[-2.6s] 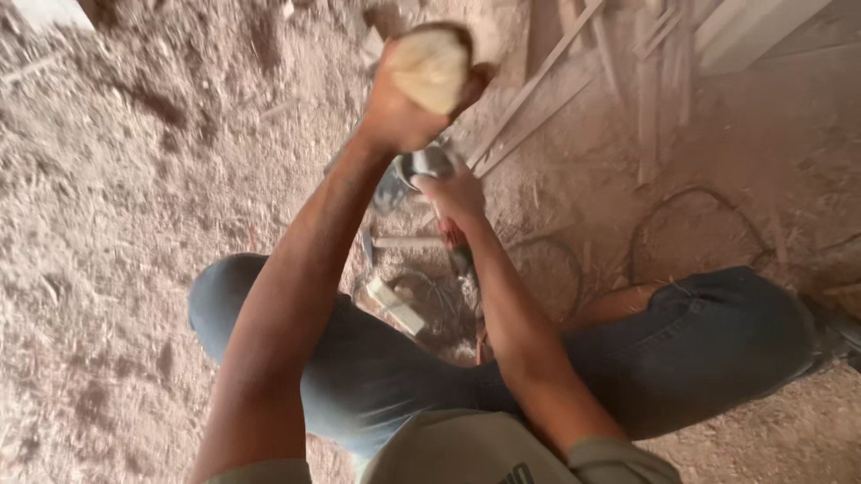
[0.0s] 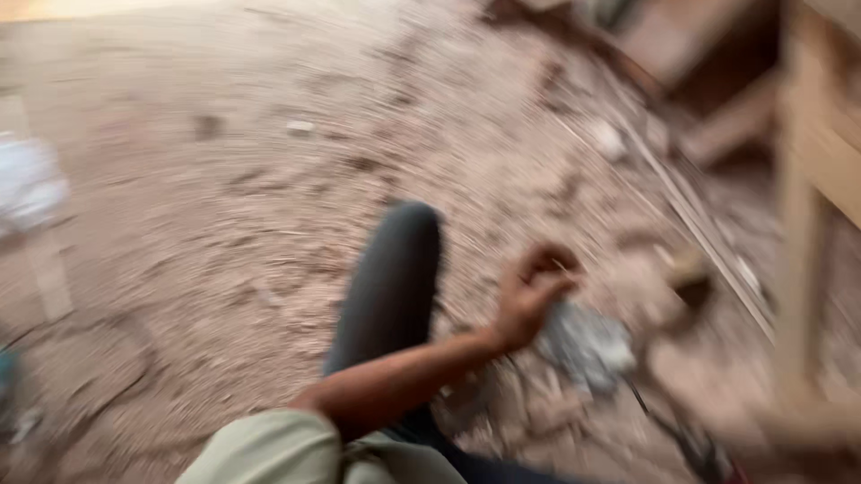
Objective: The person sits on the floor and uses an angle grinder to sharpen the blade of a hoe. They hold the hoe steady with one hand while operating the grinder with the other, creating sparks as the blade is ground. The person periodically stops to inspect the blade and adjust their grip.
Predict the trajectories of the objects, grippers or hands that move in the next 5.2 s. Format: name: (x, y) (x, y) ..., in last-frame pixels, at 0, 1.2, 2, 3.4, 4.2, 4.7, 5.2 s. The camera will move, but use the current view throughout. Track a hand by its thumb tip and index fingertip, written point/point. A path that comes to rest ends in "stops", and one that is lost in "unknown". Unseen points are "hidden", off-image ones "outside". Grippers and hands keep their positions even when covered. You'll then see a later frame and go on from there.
hoe with metal blade and wooden handle: (585, 343) (574, 332) (560, 318) (663, 285) (665, 298) (657, 297) (656, 300)
left hand: (576, 277)/(577, 262) (488, 209)/(479, 201) (509, 241)/(516, 259) (543, 286)/(527, 284) (545, 287)/(529, 284) (551, 284)/(536, 281) (558, 288)/(542, 286)

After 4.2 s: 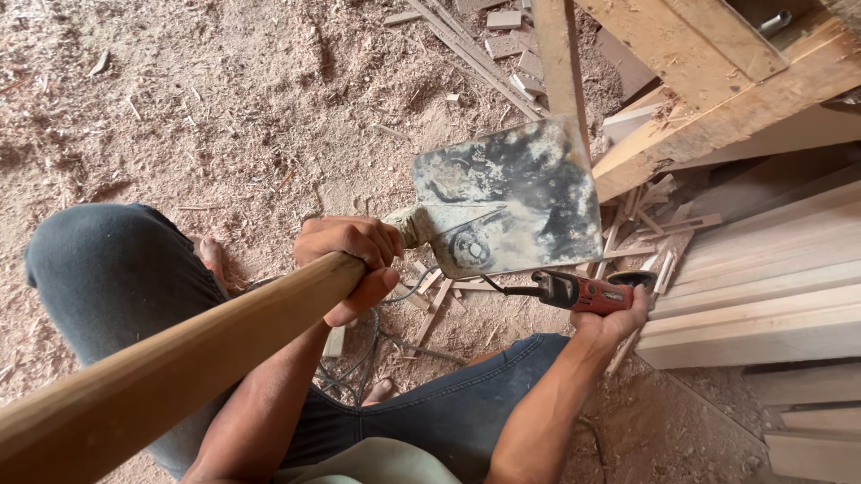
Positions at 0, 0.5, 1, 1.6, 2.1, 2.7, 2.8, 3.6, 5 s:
hoe with metal blade and wooden handle: (504, 202) (493, 197) (490, 196) (494, 206) (450, 202) (434, 201) (429, 199) (421, 188) (421, 188)
red corded angle grinder: (595, 293) (594, 291) (600, 299) (600, 300) (601, 305) (606, 328) (608, 328) (587, 344) (580, 343)
left hand: (389, 264)/(371, 271) (391, 248)/(373, 254) (399, 244)/(381, 250) (403, 248)/(386, 254) (420, 209)/(411, 206) (422, 190)/(407, 200) (409, 200)/(395, 210) (428, 241)/(420, 215) (440, 231)/(444, 194)
right hand: (644, 287)/(631, 288) (646, 285)/(630, 285) (654, 289)/(635, 289) (653, 289)/(636, 290) (653, 298)/(635, 295) (665, 325)/(646, 323) (665, 326)/(645, 323) (642, 330)/(614, 322) (634, 324)/(605, 317)

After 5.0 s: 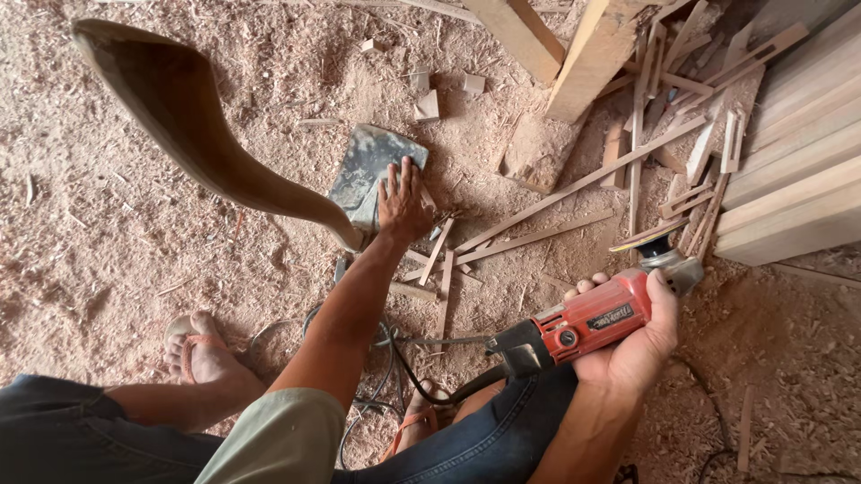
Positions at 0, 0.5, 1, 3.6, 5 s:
hoe with metal blade and wooden handle: (369, 175) (369, 175) (369, 175) (341, 162) outside
red corded angle grinder: (599, 320) (590, 320) (590, 315) hidden outside
left hand: (425, 207)/(413, 163) (411, 169)/(385, 137) (419, 179)/(408, 144) (294, 163)/(303, 155) outside

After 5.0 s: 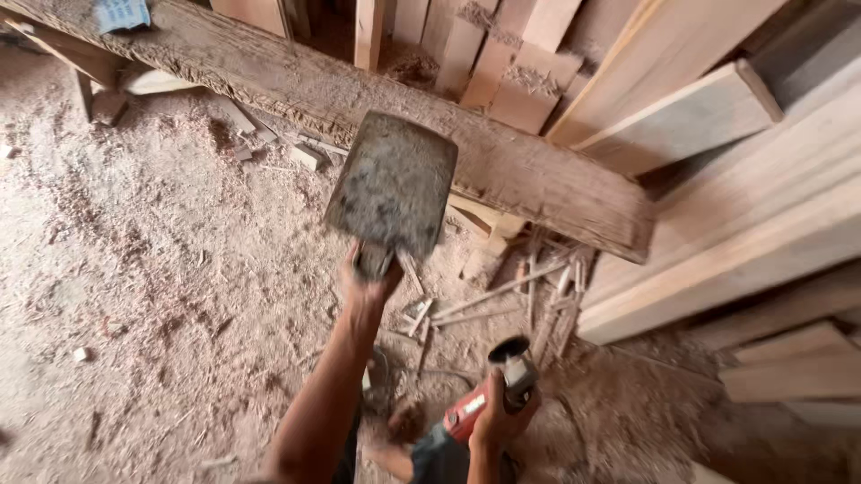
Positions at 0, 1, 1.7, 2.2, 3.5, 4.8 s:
hoe with metal blade and wooden handle: (393, 186) (430, 147) (420, 150) (419, 153) (425, 140) (422, 150)
red corded angle grinder: (484, 398) (515, 178) (461, 136) (466, 120) (490, 90) (459, 87)
left hand: (358, 243)/(367, 235) (399, 203)/(404, 189) (416, 197)/(403, 180) (415, 199)/(395, 188) (414, 197)/(394, 182) (416, 192)/(395, 179)
right hand: (500, 368)/(529, 373) (487, 156)/(533, 132) (434, 136)/(447, 99) (440, 119)/(450, 86) (458, 94)/(468, 63) (428, 94)/(429, 61)

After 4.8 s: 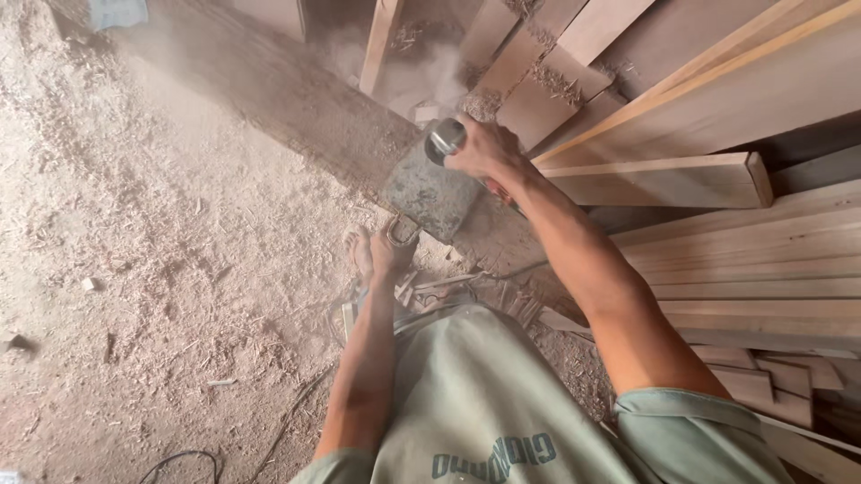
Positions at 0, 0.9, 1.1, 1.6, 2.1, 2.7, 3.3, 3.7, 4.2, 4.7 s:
hoe with metal blade and wooden handle: (430, 188) (432, 210) (427, 206) (424, 185) (427, 184) (427, 182) (424, 179) (419, 179) (415, 179) (422, 183)
red corded angle grinder: (476, 161) (427, 185) (442, 171) (482, 184) (499, 191) (497, 211) (486, 221) (482, 219) (489, 198) (518, 184)
right hand: (445, 167)/(452, 123) (408, 196)/(410, 149) (423, 180)/(425, 137) (460, 187)/(472, 142) (476, 197)/(485, 152) (476, 217)/(483, 176) (470, 224)/(477, 180) (471, 218)/(475, 177) (474, 199)/(482, 164) (503, 171)/(521, 135)

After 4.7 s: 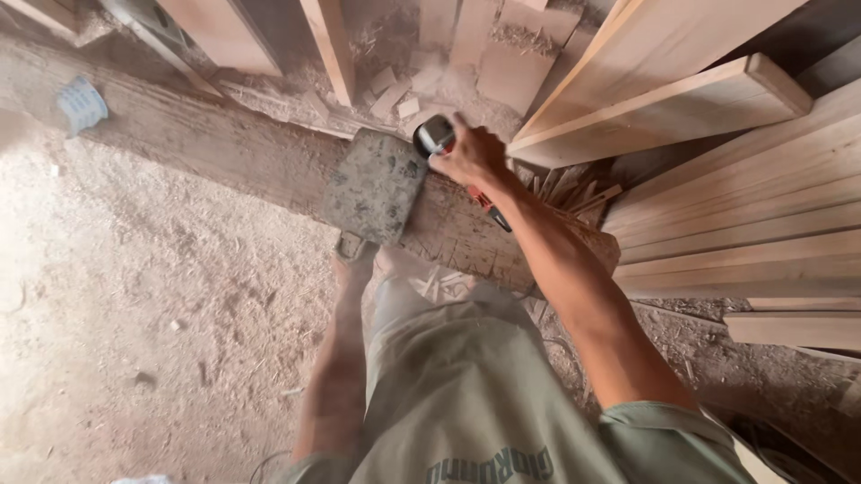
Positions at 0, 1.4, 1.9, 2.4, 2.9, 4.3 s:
red corded angle grinder: (460, 169) (394, 178) (416, 169) (422, 176) (413, 191) (423, 183)
left hand: (371, 240)/(364, 231) (367, 257)/(365, 236) (360, 254)/(356, 233) (369, 260)/(362, 238) (370, 264)/(362, 241) (3, 382)/(117, 416)
right hand: (436, 161)/(452, 117) (365, 160)/(395, 127) (385, 147)/(416, 114) (394, 152)/(425, 121) (394, 168)/(423, 137) (392, 161)/(426, 124)

